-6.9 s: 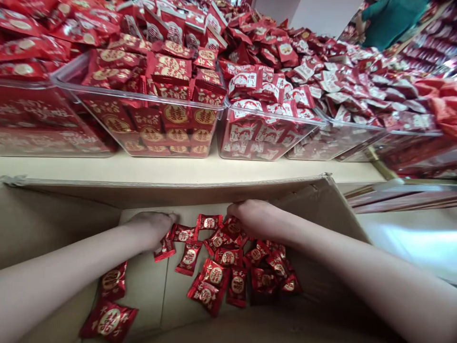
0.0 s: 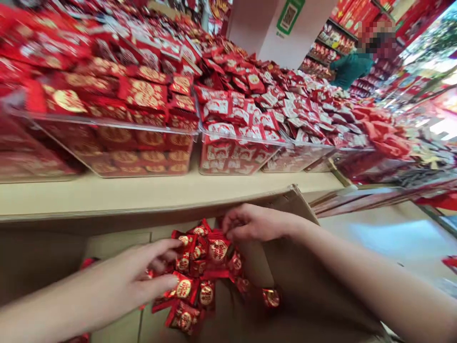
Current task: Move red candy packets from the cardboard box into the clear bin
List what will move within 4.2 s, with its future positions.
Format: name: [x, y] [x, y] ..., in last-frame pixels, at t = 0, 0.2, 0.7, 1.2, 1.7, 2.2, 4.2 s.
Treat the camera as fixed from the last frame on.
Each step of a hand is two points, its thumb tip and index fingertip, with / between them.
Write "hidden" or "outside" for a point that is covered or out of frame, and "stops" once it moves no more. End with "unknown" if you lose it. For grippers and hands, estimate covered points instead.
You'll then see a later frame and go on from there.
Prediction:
red candy packet with gold emblem: hidden [181, 253] [163, 246] [50, 101] outside [17, 95] [44, 94]
left hand: [184, 279]/[193, 246] [194, 268]/[195, 249] [163, 262]/[166, 257] [9, 98]/[58, 117] outside outside/[12, 94] [193, 270]/[203, 234]
right hand: [229, 240]/[226, 242] [195, 243]/[202, 242] [171, 281]/[185, 248] [158, 236]/[178, 234] [182, 247]/[188, 245] [189, 248]/[189, 251] [191, 249]/[189, 241]

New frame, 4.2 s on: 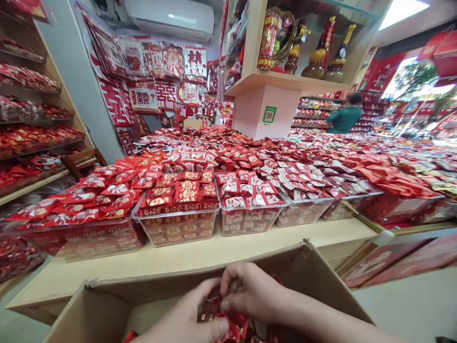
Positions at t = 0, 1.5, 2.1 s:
red candy packet with gold emblem: [214, 307] [206, 184] [192, 195]
left hand: [231, 329]/[235, 296] [174, 242]/[180, 240] [177, 245]/[184, 248]
right hand: [227, 312]/[225, 303] [211, 186]/[214, 186] [194, 197]/[192, 201]

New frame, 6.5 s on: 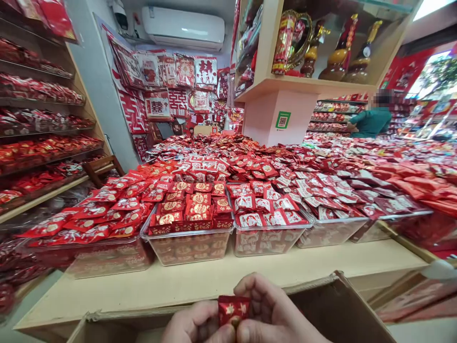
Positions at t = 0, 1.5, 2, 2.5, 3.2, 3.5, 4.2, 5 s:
red candy packet with gold emblem: [233, 312] [184, 220] [198, 211] [198, 211] [198, 211] [198, 211] [198, 211] hidden
red candy packet with gold emblem: hidden hidden hidden [227, 330] [227, 312] [218, 301] [223, 295] [201, 210]
right hand: [239, 339]/[236, 309] [179, 233]/[175, 238] unknown

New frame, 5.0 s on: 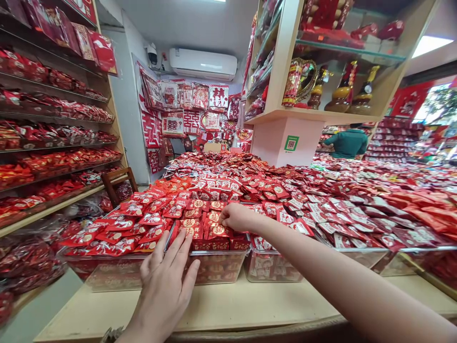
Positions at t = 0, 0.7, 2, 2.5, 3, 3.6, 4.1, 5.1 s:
right hand: [227, 225]/[222, 227] [237, 213]/[232, 214] [227, 225]/[221, 224] [198, 215]/[193, 213] [211, 219]/[211, 218] [216, 219]/[211, 219] outside [245, 311]/[248, 320]

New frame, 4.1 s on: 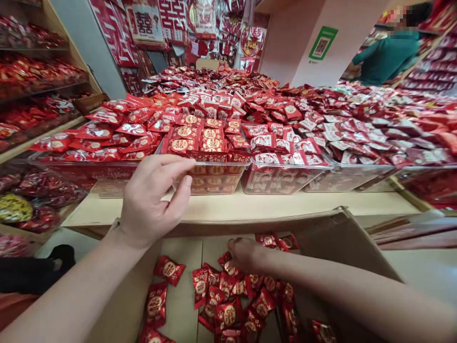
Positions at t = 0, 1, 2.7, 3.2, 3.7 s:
red candy packet with gold emblem: hidden [218, 214] [233, 136] stops
left hand: [188, 181]/[195, 161] [230, 218]/[236, 215] [173, 170]/[172, 147] unknown
right hand: [233, 267]/[232, 256] [235, 200]/[237, 210] [218, 240]/[218, 249] unknown

